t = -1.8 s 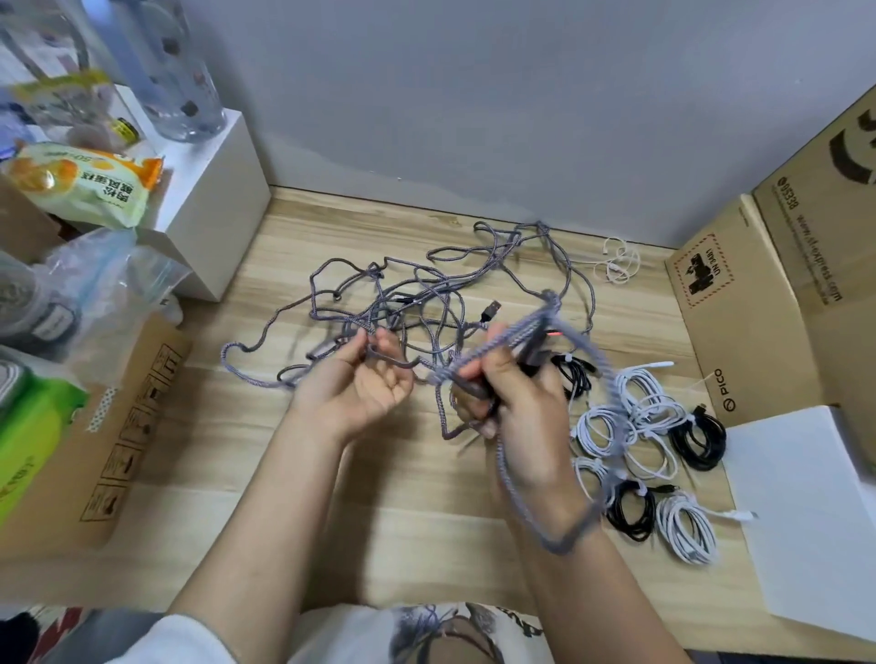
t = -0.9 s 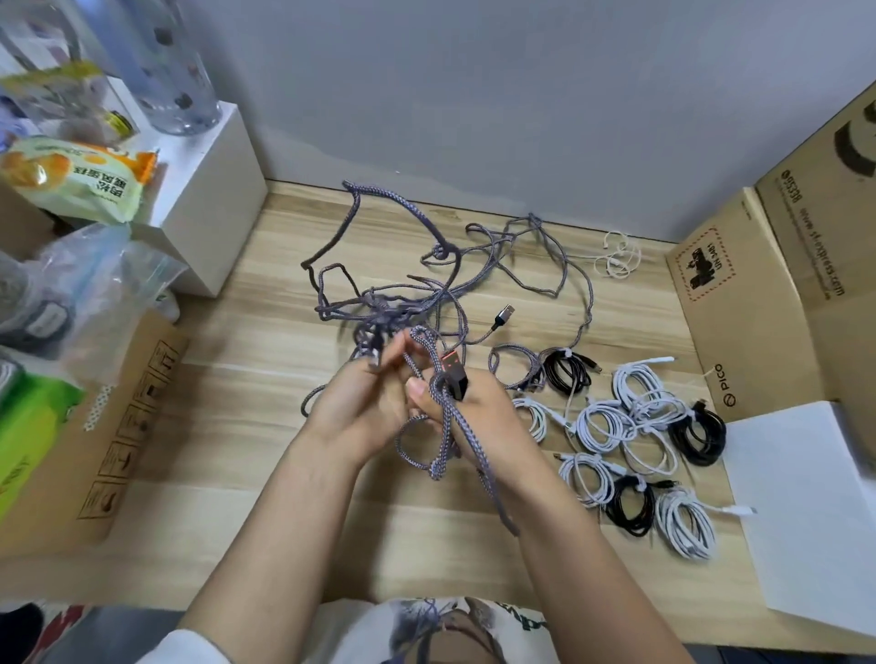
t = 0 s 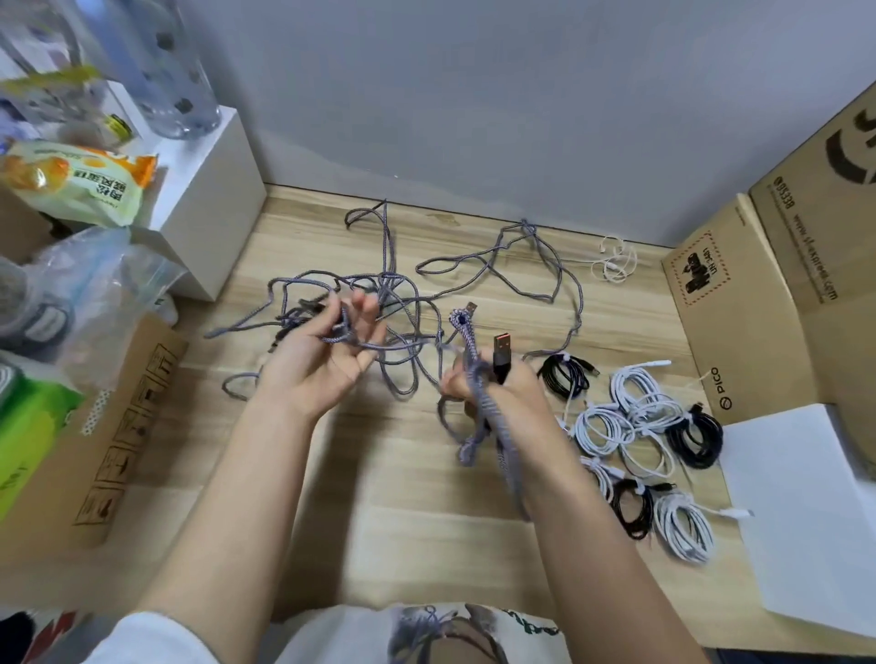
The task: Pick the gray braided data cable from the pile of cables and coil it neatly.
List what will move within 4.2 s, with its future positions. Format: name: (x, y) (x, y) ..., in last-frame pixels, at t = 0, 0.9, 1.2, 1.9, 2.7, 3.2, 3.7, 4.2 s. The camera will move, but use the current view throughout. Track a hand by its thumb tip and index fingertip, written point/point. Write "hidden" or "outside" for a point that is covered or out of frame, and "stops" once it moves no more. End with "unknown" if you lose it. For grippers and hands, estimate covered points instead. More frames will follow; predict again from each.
gray braided data cable: (472, 376) (483, 393) (505, 393) (570, 392) (607, 375) (427, 408) (512, 383) (495, 415)
tangled bunch of gray cables: (383, 301) (383, 301) (394, 331) (394, 352) (400, 328) (388, 326) stops
left hand: (352, 282)/(362, 294) (390, 316)/(418, 343) (395, 314)/(376, 377) (243, 291)/(270, 312) (340, 300)/(326, 304) (409, 313)/(428, 312) (355, 242)/(364, 275) (402, 318)/(423, 389)
right hand: (435, 379)/(446, 380) (445, 361)/(433, 339) (473, 332)/(464, 326) (540, 309)/(538, 303) (515, 310)/(507, 301) (396, 372)/(411, 387) (463, 329)/(484, 355) (404, 376)/(402, 383)

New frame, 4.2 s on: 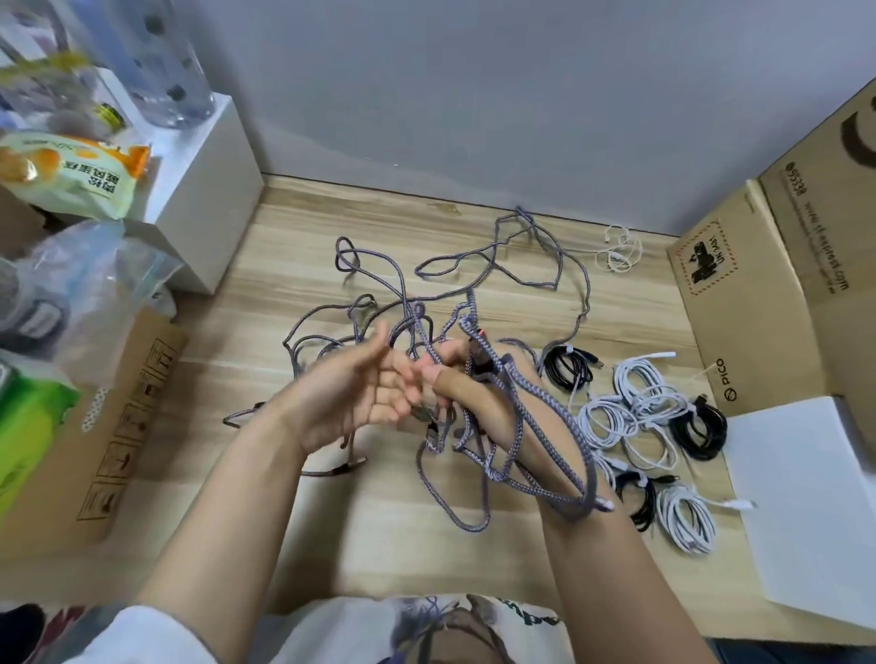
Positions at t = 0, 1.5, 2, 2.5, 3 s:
gray braided data cable: (495, 411) (483, 385) (495, 387) (502, 400) (575, 387)
tangled bunch of gray cables: (376, 318) (376, 318) (376, 318) (380, 358) (371, 340)
left hand: (400, 313)/(422, 385) (433, 303)/(458, 311) (409, 277)/(421, 282) (425, 278)/(441, 289) (420, 376)/(441, 350)
right hand: (402, 372)/(400, 379) (440, 337)/(454, 367) (465, 351)/(478, 377) (482, 340)/(472, 365) (532, 309)/(540, 345)

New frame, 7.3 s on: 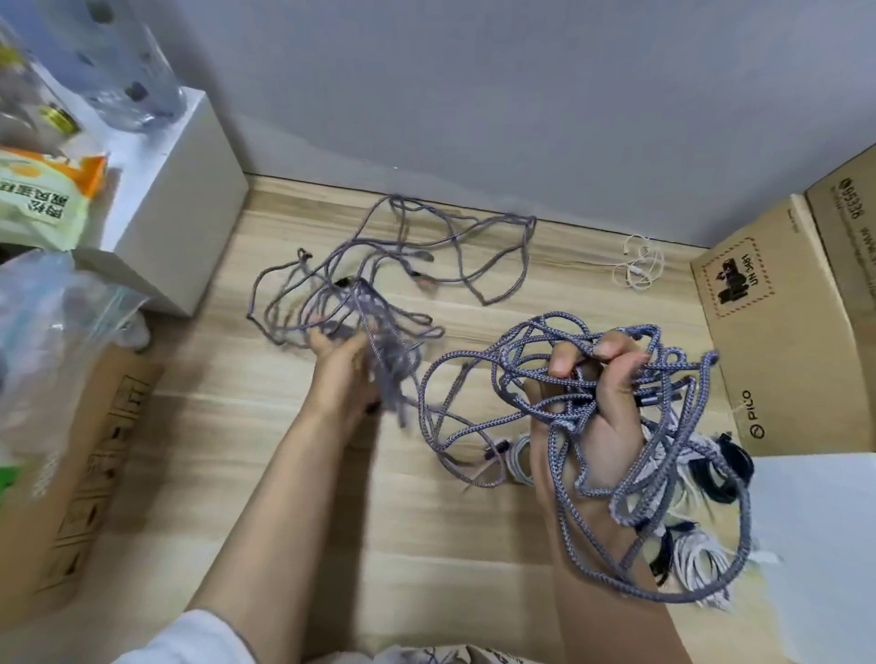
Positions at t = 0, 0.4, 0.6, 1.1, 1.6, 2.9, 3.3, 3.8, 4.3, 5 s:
gray braided data cable: hidden hidden hidden (562, 473) (450, 468) outside outside outside (432, 635) outside
tangled bunch of gray cables: (370, 301) (371, 282) (367, 278) (347, 249) (351, 448) stops
left hand: (377, 330)/(337, 308) (408, 368)/(368, 267) unknown

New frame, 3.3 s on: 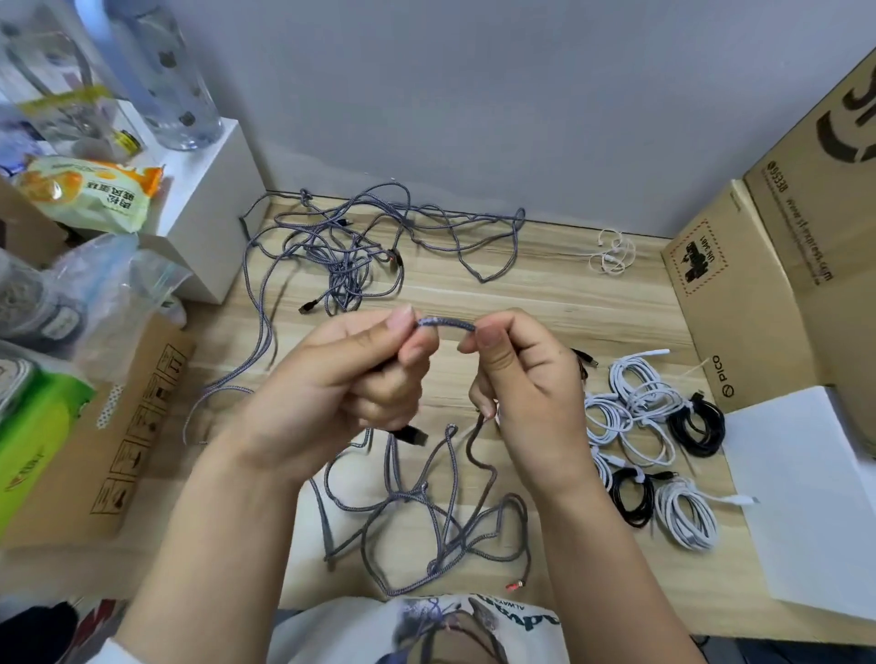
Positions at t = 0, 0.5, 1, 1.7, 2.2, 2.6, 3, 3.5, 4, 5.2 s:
gray braided data cable: (418, 472) (418, 483) (412, 465) (412, 454) (406, 444) (393, 407) (379, 395) (401, 424) (432, 397) (421, 397)
left hand: (420, 308)/(411, 355) (379, 242)/(380, 304) (394, 279)/(440, 297) (429, 331)/(442, 421) (428, 326)/(468, 344) (397, 301)/(435, 281) (323, 267)/(350, 239) (424, 342)/(446, 370) (427, 347)/(432, 395) (442, 333)/(456, 338)
right hand: (478, 320)/(461, 348) (422, 351)/(416, 393) (393, 397)/(404, 423) (417, 359)/(459, 384) (443, 359)/(428, 377) (393, 373)/(403, 417) (387, 390)/(400, 432) (394, 388)/(425, 434) (474, 318)/(450, 373) (403, 409)/(409, 424)

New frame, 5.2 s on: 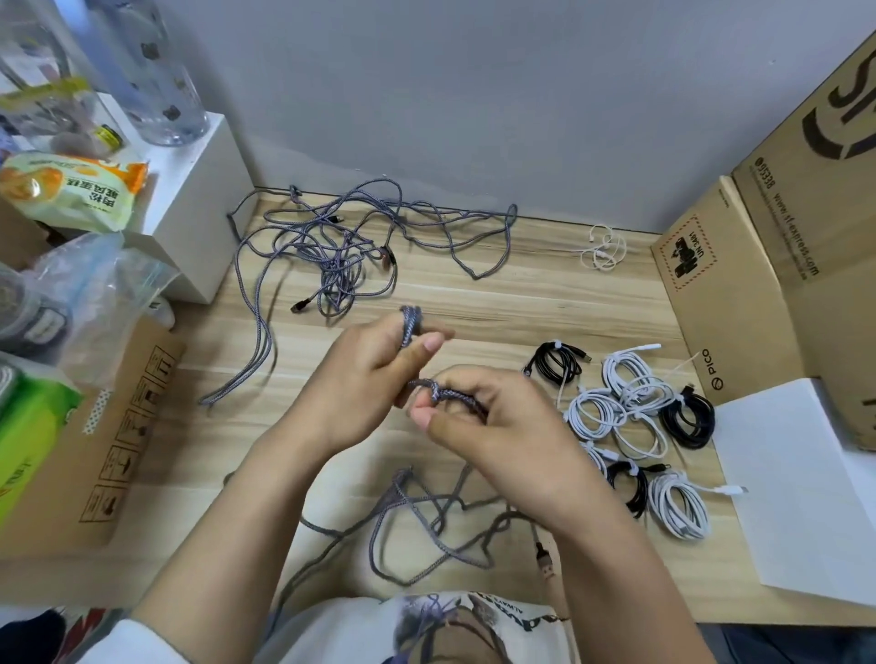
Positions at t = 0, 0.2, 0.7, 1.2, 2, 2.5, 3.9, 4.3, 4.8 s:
gray braided data cable: (422, 397) (442, 411) (434, 385) (424, 339) (418, 353) (461, 380) (451, 348) (464, 383) (411, 294)
left hand: (442, 332)/(455, 336) (466, 358)/(454, 429) (430, 316)/(405, 361) (403, 265)/(433, 251) (435, 321)/(445, 321) (474, 387)/(457, 412) (465, 314)/(477, 353) (463, 382)/(465, 428) (380, 224)/(415, 240)
right hand: (404, 410)/(411, 425) (427, 402)/(443, 388) (473, 387)/(487, 396) (455, 355)/(422, 400) (440, 403)/(418, 394) (503, 323)/(496, 358) (474, 374)/(481, 391) (501, 335)/(509, 344) (447, 366)/(461, 419)

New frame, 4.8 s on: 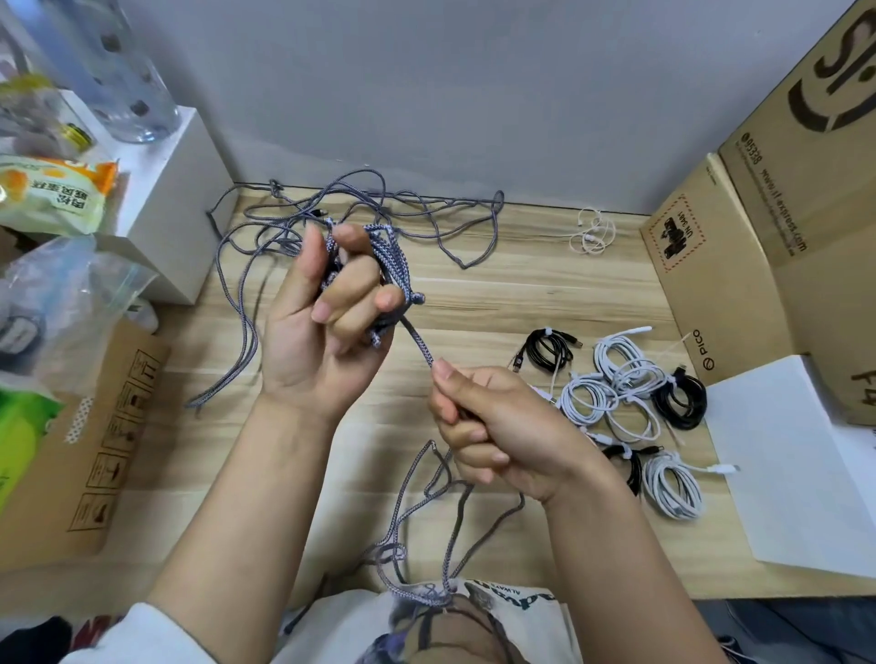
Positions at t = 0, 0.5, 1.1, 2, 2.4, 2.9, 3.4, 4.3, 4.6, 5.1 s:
gray braided data cable: (387, 288) (412, 317) (452, 378) (399, 308) (367, 288) (442, 356) (444, 366) (392, 292) (388, 286) (405, 325)
left hand: (352, 216)/(388, 231) (455, 319)/(444, 335) (472, 366)/(439, 416) (360, 228)/(384, 244) (385, 250)/(412, 237) (464, 316)/(460, 391) (440, 355)/(436, 410) (442, 280)/(422, 236) (432, 282)/(423, 235) (446, 372)/(456, 308)
right hand: (430, 359)/(445, 413) (416, 385)/(435, 434) (452, 332)/(469, 371) (437, 402)/(408, 389) (420, 422)/(419, 425) (471, 349)/(462, 392) (478, 317)/(486, 369) (391, 453)/(404, 415) (409, 447)/(411, 408) (481, 359)/(466, 379)

